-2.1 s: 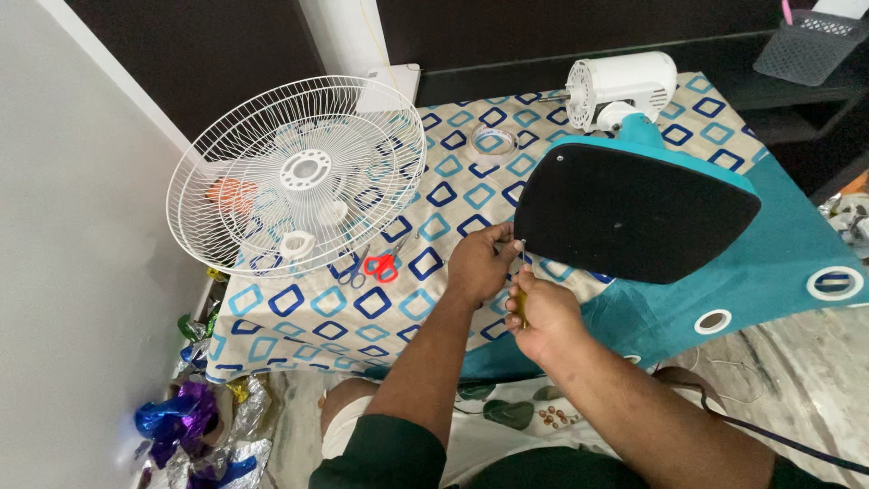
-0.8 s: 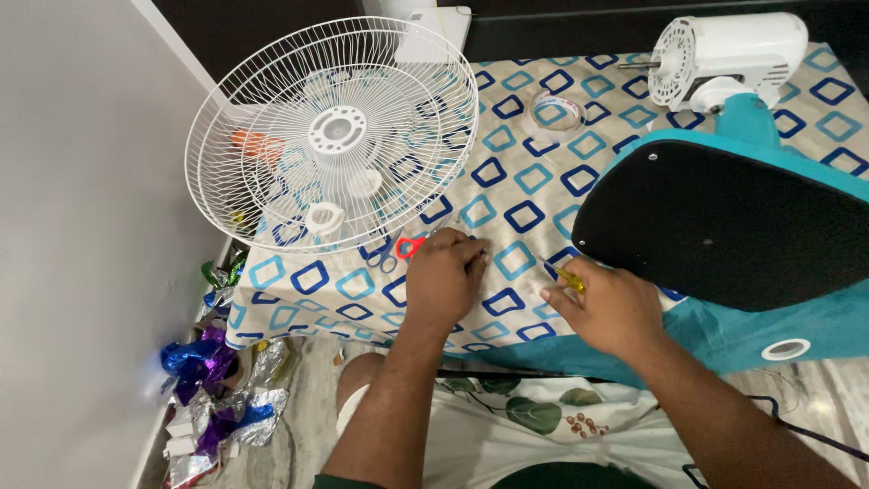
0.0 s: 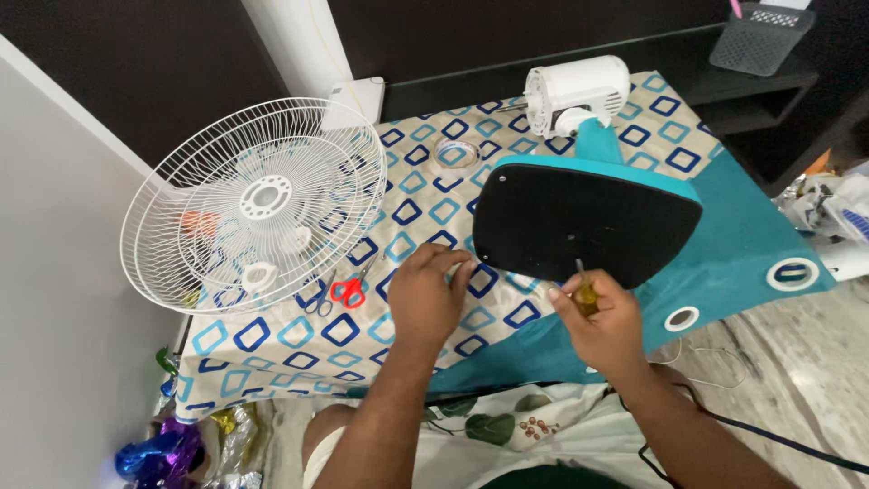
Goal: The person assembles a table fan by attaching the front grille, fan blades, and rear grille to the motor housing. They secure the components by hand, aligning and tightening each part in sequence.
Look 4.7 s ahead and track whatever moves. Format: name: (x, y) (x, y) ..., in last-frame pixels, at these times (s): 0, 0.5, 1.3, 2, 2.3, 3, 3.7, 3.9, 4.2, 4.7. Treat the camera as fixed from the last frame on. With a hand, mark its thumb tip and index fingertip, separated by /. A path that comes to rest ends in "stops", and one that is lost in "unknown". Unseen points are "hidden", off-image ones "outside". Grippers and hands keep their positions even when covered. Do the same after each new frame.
yellow-handled screwdriver: (585, 291) (708, 280) (700, 276) (676, 294) (673, 284) (674, 283) (677, 282) (670, 281) stops
small silver screw: (474, 265) hidden hidden hidden (687, 211) stops
left hand: (473, 266)/(467, 258) (670, 247)/(669, 231) (679, 231)/(659, 221) (672, 219)/(672, 179) (667, 212)/(667, 176) (664, 211)/(666, 176) (670, 212)/(667, 175) (669, 215)/(664, 175) (671, 212)/(666, 175) (665, 215)/(671, 173)
right hand: (553, 293)/(566, 296) (664, 273)/(697, 239) (653, 277)/(672, 240) (679, 273)/(675, 274) (686, 270)/(661, 270) (689, 261)/(654, 270) (679, 254)/(662, 271) (689, 259)/(659, 276) (676, 250)/(661, 268) (682, 252)/(659, 269)

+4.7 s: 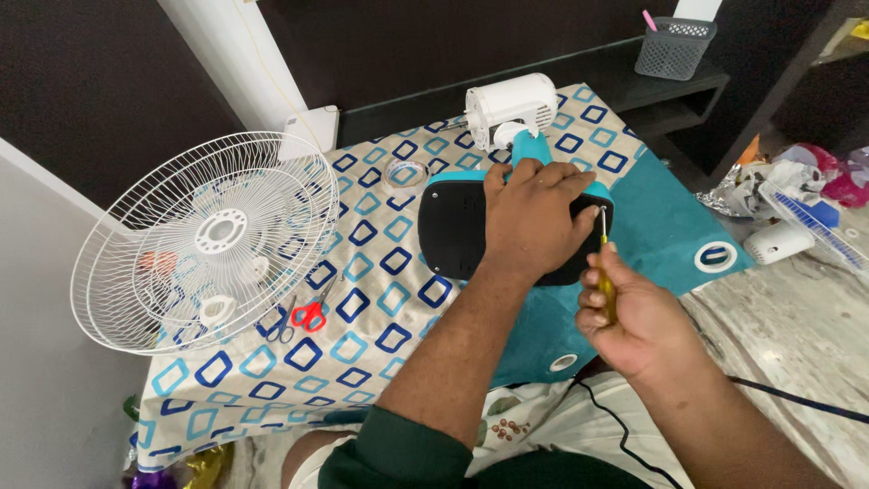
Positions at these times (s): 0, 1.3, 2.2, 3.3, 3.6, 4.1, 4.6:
yellow-handled screwdriver: (606, 272) (603, 268) (605, 262) (618, 264) (558, 282) (465, 321) (470, 324)
left hand: (589, 214)/(589, 177) (591, 215)/(585, 179) (587, 214)/(585, 180) (587, 221)/(595, 163) (518, 251)/(520, 223) (350, 295)/(346, 283) (356, 292)/(353, 293)
right hand: (613, 247)/(596, 264) (620, 242)/(593, 261) (623, 238)/(572, 252) (629, 245)/(607, 258) (555, 277)/(549, 296) (451, 333)/(466, 321) (458, 341)/(472, 328)

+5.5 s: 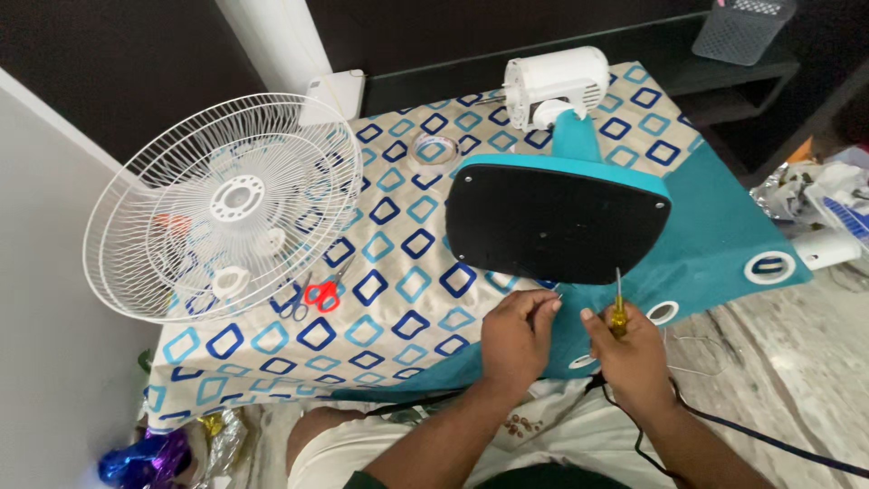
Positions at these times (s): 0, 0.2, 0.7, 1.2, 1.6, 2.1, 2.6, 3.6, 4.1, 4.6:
yellow-handled screwdriver: (619, 312) (658, 316) (657, 311) (655, 308) (657, 308) (638, 328) (622, 356) (617, 343) stops
small silver screw: (558, 293) (581, 296) (593, 295) (591, 294) (595, 292) (598, 293) stops
left hand: (555, 302)/(552, 299) (579, 297)/(587, 302) (588, 298)/(598, 304) (587, 296)/(597, 299) (597, 292)/(600, 296) (600, 293)/(583, 294) (601, 291)/(593, 292) (600, 286)/(612, 295) stops
right hand: (585, 313)/(602, 329) (614, 312)/(636, 323) (609, 312)/(633, 321) (609, 307)/(633, 319) (612, 304)/(641, 321) (641, 314)/(624, 321) (620, 336)/(598, 342) (627, 318)/(605, 327) (624, 326)/(604, 333) (625, 325)/(605, 332)

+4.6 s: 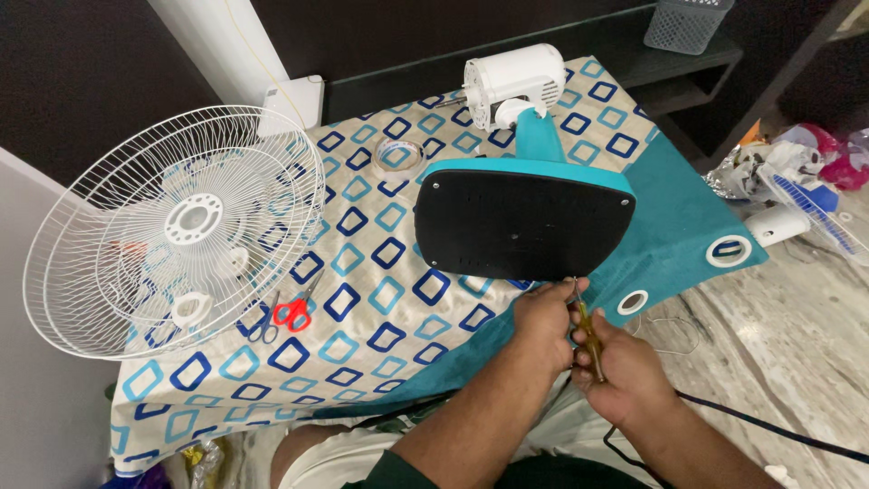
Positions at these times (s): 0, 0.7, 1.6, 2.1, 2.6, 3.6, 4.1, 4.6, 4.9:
yellow-handled screwdriver: (589, 336) (592, 333) (596, 324) (591, 314) (588, 312) stops
small silver screw: (574, 280) (576, 279) (583, 273) (581, 266) stops
left hand: (571, 280)/(583, 288) (573, 276)/(581, 279) (502, 270)/(488, 265) (456, 235)/(434, 211) (457, 236)/(441, 218) stops
right hand: (599, 314)/(580, 323) (588, 303)/(579, 313) (604, 295)/(585, 304) (602, 296)/(579, 299) (596, 287)/(568, 296) (595, 285)/(574, 298) (590, 284)/(574, 296) (587, 279)/(580, 294) (597, 286)/(575, 296)

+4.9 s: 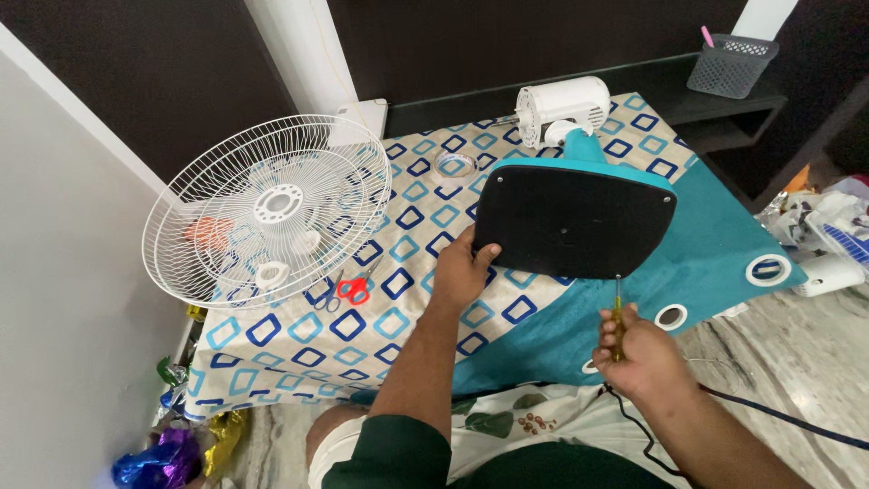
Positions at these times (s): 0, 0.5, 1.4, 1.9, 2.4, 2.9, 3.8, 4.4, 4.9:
yellow-handled screwdriver: (618, 325) (619, 329) (622, 328) (620, 319) (561, 348) (476, 322) (399, 267) stops
teal table fan body with white motor: (581, 178) (581, 178) (581, 178) (581, 178) (581, 178) (581, 178) (581, 178) (612, 177) (643, 176)
left hand: (502, 243)/(489, 227) (500, 244)/(488, 227) (502, 243)/(488, 228) (501, 243)/(491, 226) (490, 258)/(467, 238) (443, 324)/(451, 317) (505, 271)/(470, 218) (557, 257)/(541, 249) (610, 269)/(583, 256)
right hand: (629, 308)/(607, 316) (619, 301)/(611, 314) (625, 299)/(611, 311) (627, 302)/(614, 308) (561, 356)/(536, 333) (491, 342)/(490, 301) (622, 274)/(654, 270) (591, 296)/(638, 269) (585, 283)/(659, 238)

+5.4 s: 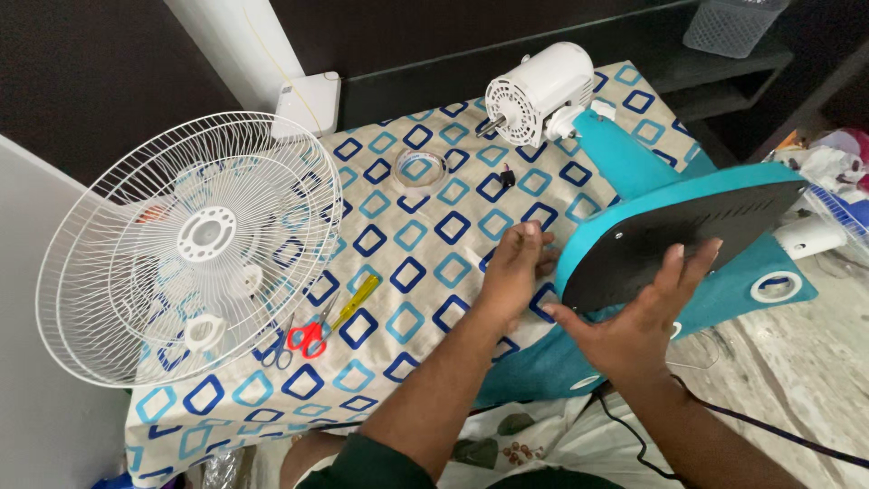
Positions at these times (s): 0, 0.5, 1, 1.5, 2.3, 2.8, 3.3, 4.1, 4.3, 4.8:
teal table fan body with white motor: (644, 186) (649, 168) (653, 185) (672, 175) (618, 185) (598, 156) (601, 162) (607, 146) stops
left hand: (530, 224)/(545, 225) (496, 131)/(463, 113) (498, 110)/(485, 153) (487, 117)/(485, 154) (416, 241)/(435, 261) (421, 256)/(443, 275) (446, 263)/(445, 291) (503, 229)/(484, 162) (503, 229)/(491, 177) (497, 225)/(491, 189)
right hand: (548, 313)/(676, 251) (532, 327)/(652, 259) (546, 315)/(670, 258) (608, 315)/(737, 248) (647, 301)/(680, 258) (659, 246)/(703, 194) (650, 247)/(735, 223) (520, 212)/(517, 170) (522, 213)/(516, 182) (513, 180)/(523, 167)

